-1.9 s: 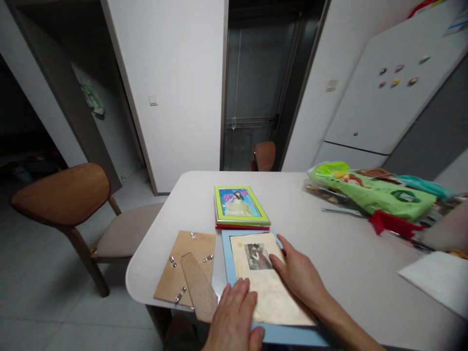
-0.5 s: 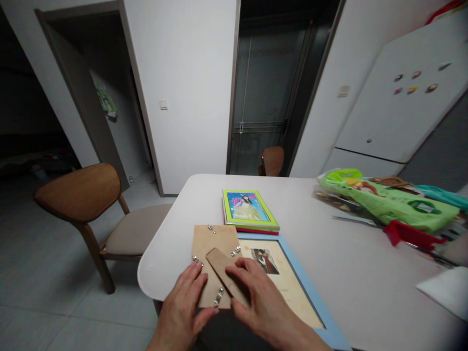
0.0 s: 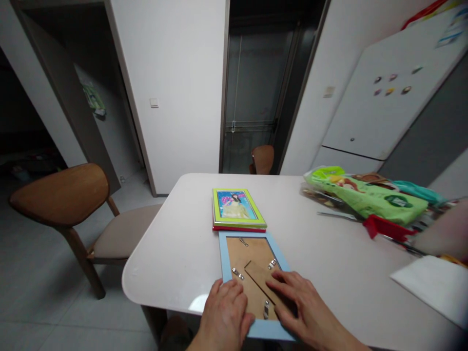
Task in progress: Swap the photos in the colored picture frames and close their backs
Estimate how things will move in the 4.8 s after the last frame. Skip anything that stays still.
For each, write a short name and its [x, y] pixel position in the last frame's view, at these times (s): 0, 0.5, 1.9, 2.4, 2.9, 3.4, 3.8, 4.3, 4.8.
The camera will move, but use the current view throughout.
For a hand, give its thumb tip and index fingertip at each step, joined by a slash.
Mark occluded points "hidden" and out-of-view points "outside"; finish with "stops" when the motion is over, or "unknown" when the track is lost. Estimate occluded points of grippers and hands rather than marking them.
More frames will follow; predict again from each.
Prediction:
light blue picture frame: [256, 280] [257, 279] [252, 280] [252, 279] [268, 279] [330, 262] stops
brown backing board of blue frame: [254, 276] [256, 276] [251, 274] [251, 277] [265, 275] hidden hidden hidden hidden
lime green picture frame: [237, 207] [237, 207] [237, 207] [237, 207] [237, 207] [237, 207] [237, 207] [236, 205] [264, 235]
left hand: [251, 317]/[252, 302] [261, 349]/[250, 309] [250, 350]/[243, 313] [250, 350]/[244, 298] [273, 340]/[270, 309] [324, 281]/[289, 241] [325, 296]/[314, 269] [235, 229]/[235, 228] [258, 278]/[253, 247]
right hand: [280, 306]/[266, 285] [276, 267]/[268, 266] [237, 278]/[229, 279] [242, 237]/[244, 241] [293, 255]/[286, 250] [347, 258]/[346, 247] [360, 253]/[350, 246] [242, 231]/[238, 222] [273, 266]/[267, 234]

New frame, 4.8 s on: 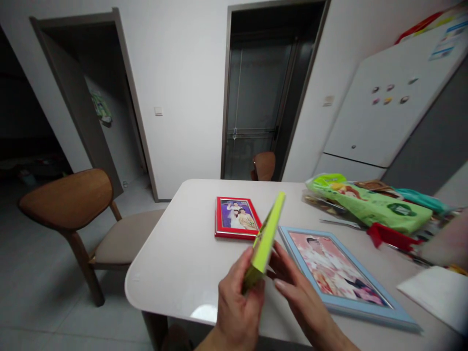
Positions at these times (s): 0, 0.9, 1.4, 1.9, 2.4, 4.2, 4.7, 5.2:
lime green picture frame: [265, 241] [250, 294] [247, 290] [248, 290] [250, 290] [261, 291] stops
brown backing board of green frame: hidden [249, 288] [246, 280] [246, 283] [248, 286] [180, 276] stops
blue photo of woman in yellow dress with insert: hidden hidden hidden hidden hidden [260, 288] [238, 278] [212, 283]
left hand: [260, 284]/[255, 252] [270, 350]/[272, 315] [237, 325]/[224, 277] [235, 324]/[222, 276] [238, 325]/[224, 277] [220, 280]/[214, 257] [241, 271]/[232, 234] [190, 263]/[186, 252]
right hand: [274, 272]/[269, 240] [275, 293]/[269, 272] [240, 301]/[236, 295] [228, 267]/[228, 270] [237, 251]/[233, 249] [284, 274]/[282, 251] [271, 265]/[273, 241] [286, 277]/[287, 260]

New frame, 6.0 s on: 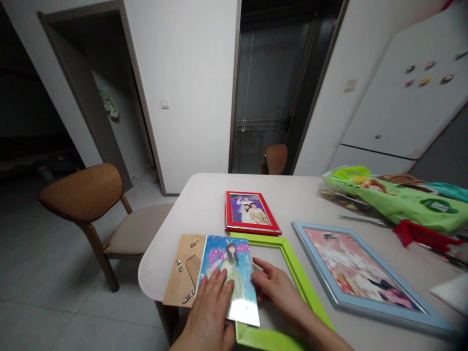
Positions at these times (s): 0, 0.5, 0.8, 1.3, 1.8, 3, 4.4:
brown backing board of green frame: [187, 270] [187, 270] [187, 270] [187, 270] [194, 271] [280, 280] [276, 277]
blue photo of woman in yellow dress with insert: [228, 278] [234, 264] [282, 286] [276, 282] [275, 284] hidden hidden
left hand: [221, 323]/[235, 282] [223, 269]/[223, 255] [249, 296]/[238, 265] [265, 334]/[263, 295] [183, 310]/[188, 272] outside/[269, 301] outside/[263, 317]
right hand: [251, 271]/[246, 257] [259, 261]/[251, 254] [291, 261]/[278, 245] [283, 257]/[278, 252] [229, 282]/[227, 267] [294, 283]/[284, 273] [252, 282]/[246, 279]

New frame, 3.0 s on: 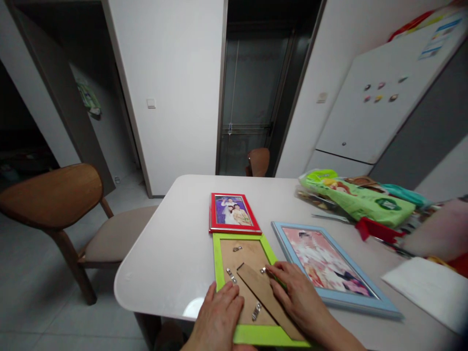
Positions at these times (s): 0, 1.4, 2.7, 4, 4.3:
lime green picture frame: [254, 286] [252, 284] [256, 288] [331, 259] [330, 263]
left hand: outside/[248, 301] outside/[243, 318] [261, 337]/[269, 321] [269, 262]/[255, 243] [232, 240]/[227, 239]
right hand: [272, 282]/[263, 272] [233, 283]/[227, 281] [296, 266]/[290, 264] [298, 235]/[294, 225] [236, 233]/[232, 228]

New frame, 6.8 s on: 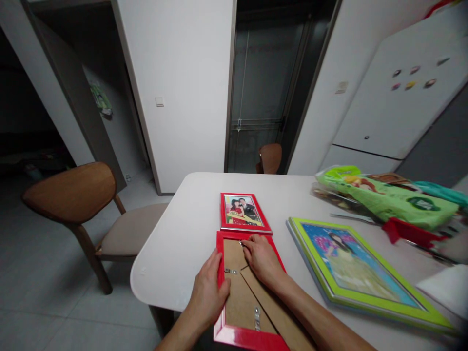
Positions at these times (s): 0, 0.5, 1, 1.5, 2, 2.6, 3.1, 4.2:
red picture frame: [254, 287] [255, 287] [255, 289] [255, 288] [256, 290] [258, 289] [262, 288] [264, 285]
brown backing board of red frame: [252, 284] [252, 284] [253, 285] [254, 285] [255, 288] [196, 275] [190, 277] [179, 276]
purple wedding photo with beige paper insert: hidden hidden hidden hidden hidden [258, 285] [262, 282] [223, 276]
left hand: [223, 279]/[224, 251] [223, 276]/[224, 252] [224, 278]/[224, 251] [224, 278]/[224, 252] [227, 277]/[223, 253] [182, 255]/[180, 262] [202, 265]/[199, 245] [196, 280]/[192, 251]
right hand: [245, 247]/[241, 246] [230, 269]/[227, 269] [257, 305]/[243, 299] [259, 322]/[250, 322] [264, 292]/[252, 270] [278, 273]/[277, 256] [286, 268]/[285, 244] [287, 267]/[284, 253]

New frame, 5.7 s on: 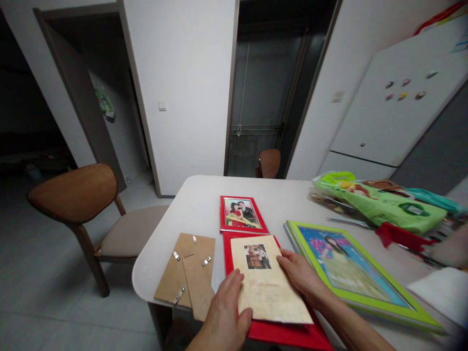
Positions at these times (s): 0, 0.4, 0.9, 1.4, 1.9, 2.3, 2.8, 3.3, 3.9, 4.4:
red picture frame: [267, 288] [267, 288] [267, 288] [267, 288] [257, 280] stops
brown backing board of red frame: [187, 270] [187, 270] [188, 271] [245, 282] [261, 276] [259, 273] [258, 275] [260, 274] [256, 274] [254, 275]
left hand: [246, 314]/[242, 276] [246, 315]/[247, 281] [172, 312]/[178, 270] [242, 333]/[235, 283] [253, 316]/[252, 290] outside/[250, 290] [267, 350]/[249, 290] outside/[250, 295] outside/[249, 296] outside/[248, 308]
right hand: [277, 257]/[263, 250] [271, 255]/[274, 257] [207, 294]/[207, 269] [280, 314]/[259, 276] [283, 314]/[269, 285] [276, 279]/[267, 269] [277, 282]/[267, 273] [276, 327]/[257, 316] [241, 272]/[234, 273] [247, 241]/[247, 244]

